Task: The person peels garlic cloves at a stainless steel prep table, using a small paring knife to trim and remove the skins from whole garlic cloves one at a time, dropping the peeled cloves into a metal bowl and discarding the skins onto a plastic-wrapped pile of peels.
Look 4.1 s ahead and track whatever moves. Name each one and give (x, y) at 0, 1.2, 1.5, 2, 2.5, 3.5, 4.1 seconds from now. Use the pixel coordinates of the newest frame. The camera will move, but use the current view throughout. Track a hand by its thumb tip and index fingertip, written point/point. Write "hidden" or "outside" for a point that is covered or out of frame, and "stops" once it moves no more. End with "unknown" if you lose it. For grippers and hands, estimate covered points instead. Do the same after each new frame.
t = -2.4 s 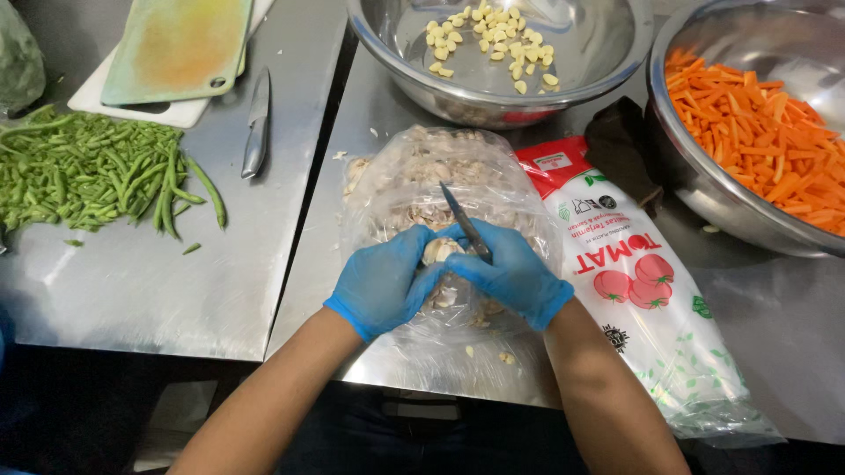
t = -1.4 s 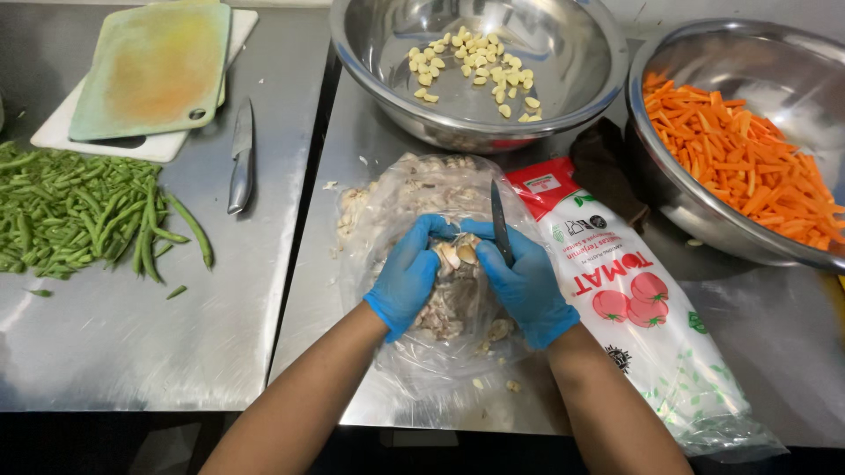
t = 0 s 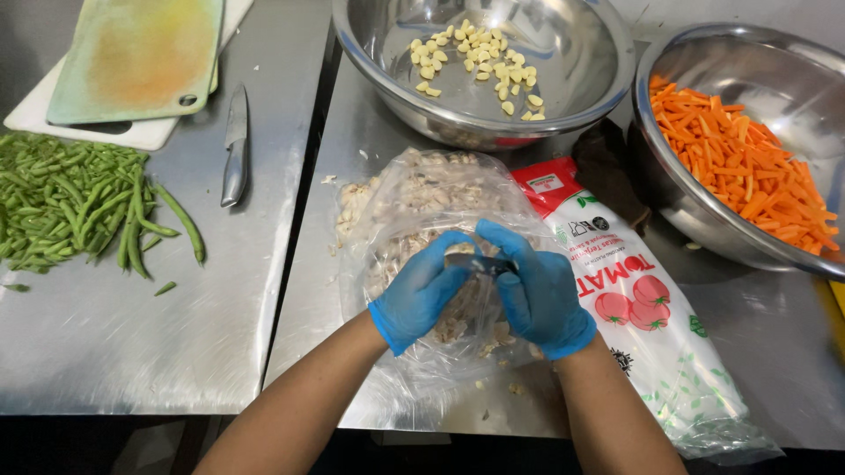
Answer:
small steel paring knife: (486, 264) (469, 293) (449, 288) (500, 260) (505, 263) (463, 258) (469, 252)
garlic cloves: hidden (462, 287) (466, 277) (474, 259) (469, 250) (446, 242) (447, 234)
left hand: (464, 268)/(479, 247) (462, 310)/(480, 297) (462, 321)/(458, 321) (463, 265)/(475, 238) (457, 257)/(474, 245) (445, 251)/(437, 236) (443, 247)/(443, 222)
right hand: (497, 268)/(485, 224) (469, 299)/(461, 266) (459, 292)/(459, 278) (513, 251)/(483, 258) (520, 244)/(488, 269) (479, 278)/(470, 229) (478, 271)/(467, 235)

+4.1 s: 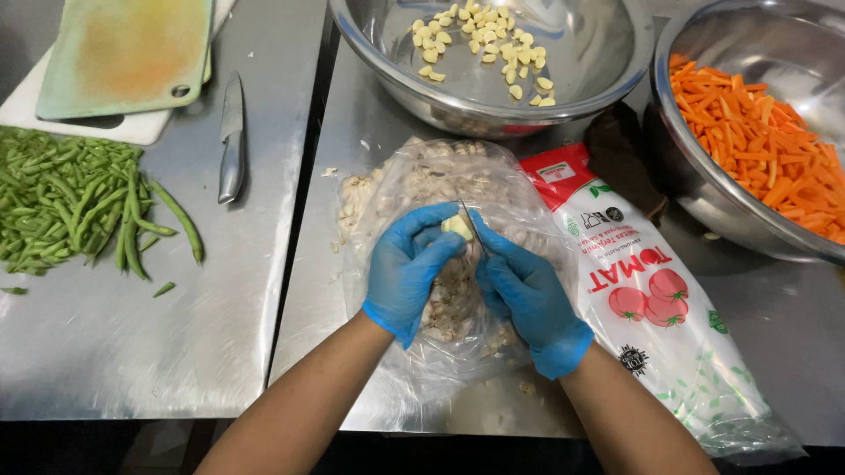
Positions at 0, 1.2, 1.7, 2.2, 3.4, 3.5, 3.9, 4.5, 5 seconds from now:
small steel paring knife: (479, 245) (486, 257) (516, 252) (476, 248) (485, 255) (485, 252) (476, 240) (489, 252) (482, 245)
garlic cloves: (457, 227) (457, 224) (449, 221) (449, 235) (446, 235) (442, 238) (442, 237) (433, 230) (440, 228)
left hand: (453, 241)/(452, 215) (449, 234)/(455, 210) (448, 230)/(457, 210) (454, 245)/(462, 219) (440, 231)/(458, 217) (439, 234)/(456, 218) (453, 243)/(460, 229) (447, 236)/(455, 218) (448, 234)/(459, 221)
right hand: (489, 265)/(477, 227) (495, 257)/(470, 241) (531, 246)/(506, 242) (499, 269)/(492, 212) (497, 260)/(473, 234) (495, 259)/(474, 231) (489, 266)/(477, 230) (500, 265)/(484, 234) (500, 265)/(505, 203)

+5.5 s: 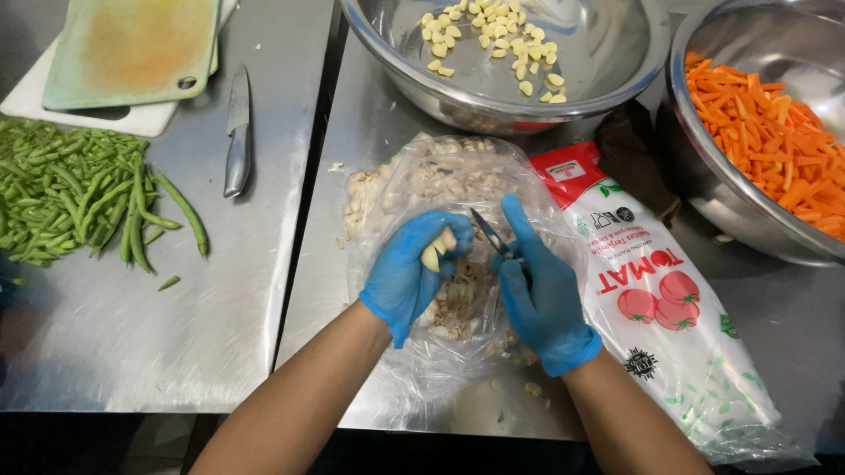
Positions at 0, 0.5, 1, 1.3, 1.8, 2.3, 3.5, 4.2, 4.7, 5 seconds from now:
small steel paring knife: (498, 243) (501, 254) (526, 243) (517, 250) (503, 263) (530, 270) (489, 252) (536, 258) (483, 274) (477, 269)
garlic cloves: (437, 249) (469, 257) (494, 258) (473, 269) (471, 262) (482, 260) (469, 236) (479, 272) (444, 252) (438, 261)
left hand: (441, 219)/(456, 228) (456, 253)/(492, 215) (482, 259)/(503, 239) (470, 245)/(505, 243) (462, 271)/(497, 243) (469, 261)/(499, 238) (442, 237)/(458, 237) (472, 256)/(484, 274) (479, 251)/(486, 262) (473, 266)/(486, 259)
right hand: (511, 264)/(509, 208) (483, 268)/(489, 246) (505, 258)/(497, 258) (495, 263)/(500, 253) (486, 270)/(487, 239) (501, 261)/(502, 242) (488, 266)/(486, 227) (499, 280)/(489, 264) (502, 282)/(506, 214) (491, 278)/(493, 222)

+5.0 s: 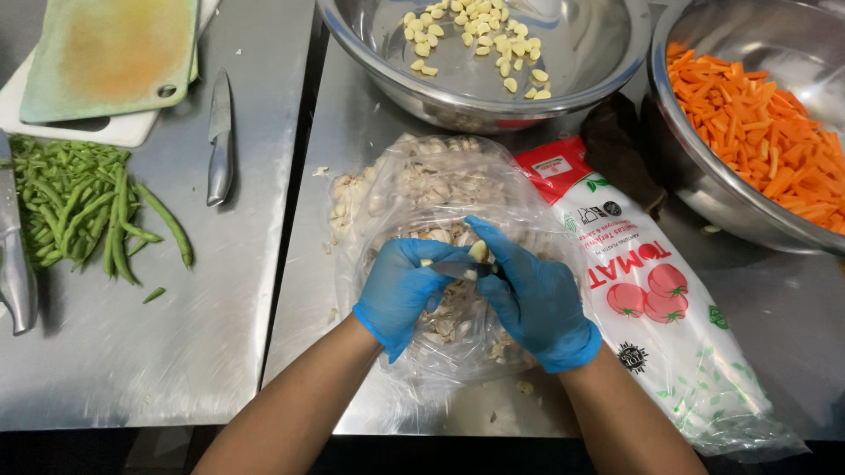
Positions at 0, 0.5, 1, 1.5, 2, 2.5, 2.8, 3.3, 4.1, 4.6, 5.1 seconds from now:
small steel paring knife: (465, 269) (466, 267) (461, 274) (464, 272) (479, 256) (523, 263) (483, 285) (505, 274) (585, 219) (550, 244) (513, 267)
garlic cloves: (426, 263) (432, 266) (435, 265) (445, 282) (460, 284) (445, 251) (449, 248) (445, 246) hidden hidden hidden
small garlic clove: hidden hidden hidden hidden hidden hidden hidden hidden (533, 221) (499, 244) (472, 260)
left hand: (461, 266)/(474, 259) (463, 275)/(477, 263) (464, 274)/(479, 259) (464, 286)/(486, 259) (484, 289)/(487, 287) (442, 229)/(464, 236) (435, 229)/(467, 234) (435, 231)/(463, 234) (672, 409)/(693, 373) (638, 438)/(647, 420) (455, 251)/(464, 257)
right hand: (479, 278)/(479, 222) (485, 272)/(473, 235) (482, 281)/(475, 241) (480, 283)/(478, 247) (497, 265)/(489, 255) (491, 270)/(499, 223) (453, 285)/(461, 259) (477, 267)/(471, 248) (536, 226)/(537, 212) (514, 250)/(518, 234) (478, 267)/(477, 243)

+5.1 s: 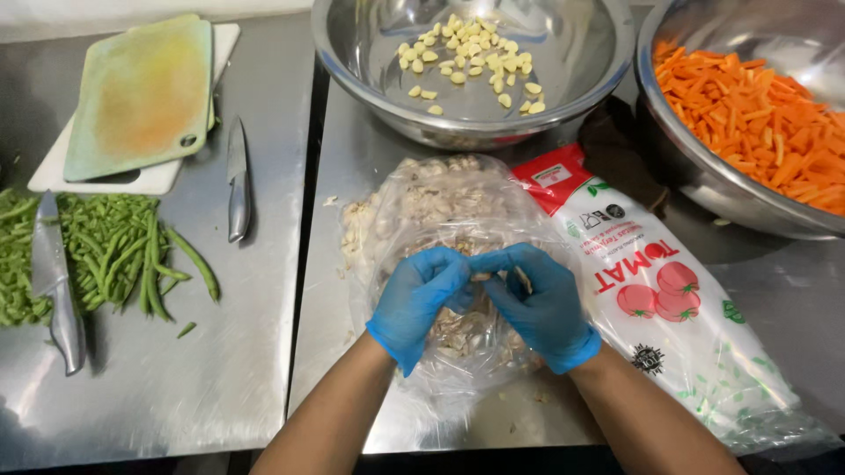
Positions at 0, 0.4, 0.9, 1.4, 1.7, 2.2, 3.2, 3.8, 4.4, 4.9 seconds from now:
small steel paring knife: (520, 280) (472, 280) (472, 279) (466, 289) (464, 290) (459, 287) (494, 263) (469, 277) (466, 274) (479, 268)
small garlic clove: (479, 276) (478, 267) (475, 272) (466, 278) (464, 287) (460, 288) (465, 263) (467, 267) (469, 275) (461, 268)
left hand: (462, 268)/(472, 273) (457, 275)/(472, 257) (455, 276)/(461, 261) (450, 263)/(460, 268) (451, 262)/(463, 264) (453, 263)/(462, 268) (461, 271)/(476, 259) (458, 281)/(457, 265) (458, 280)/(459, 267) (454, 273)/(455, 260)
right hand: (486, 282)/(483, 259) (492, 282)/(481, 243) (487, 288)/(479, 253) (486, 295)/(471, 263) (481, 297)/(473, 267) (481, 301)/(468, 278) (509, 271)/(491, 274) (491, 290)/(471, 244) (486, 292)/(468, 250) (497, 284)/(470, 274)

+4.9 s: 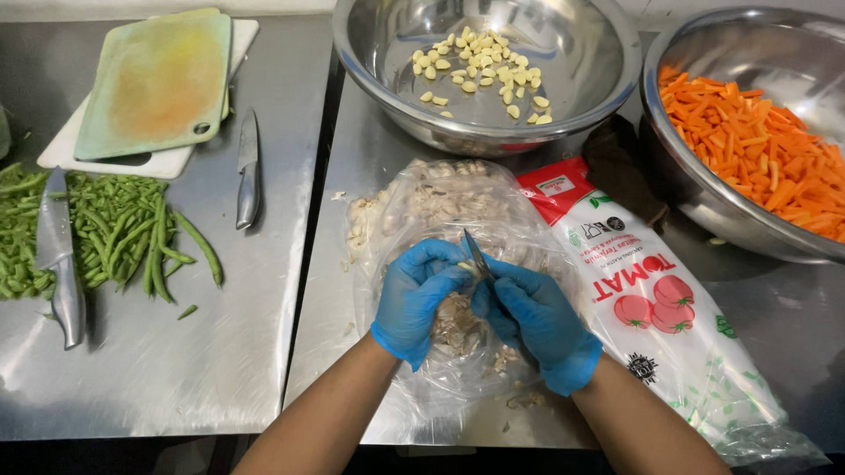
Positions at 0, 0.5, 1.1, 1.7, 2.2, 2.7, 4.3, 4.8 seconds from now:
small steel paring knife: (483, 268) (483, 263) (475, 276) (475, 273) (498, 262) (475, 277) (491, 309) (476, 272)
left hand: (459, 271)/(460, 258) (461, 268)/(462, 252) (458, 277)/(458, 259) (460, 278)/(466, 272) (463, 273)/(472, 259) (456, 277)/(457, 241) unknown
right hand: (500, 284)/(474, 273) (496, 281)/(471, 278) (492, 294)/(477, 246) (492, 290)/(475, 250) (508, 283)/(487, 258) (497, 292)/(483, 246) (488, 284)/(466, 270) (487, 283)/(463, 264)

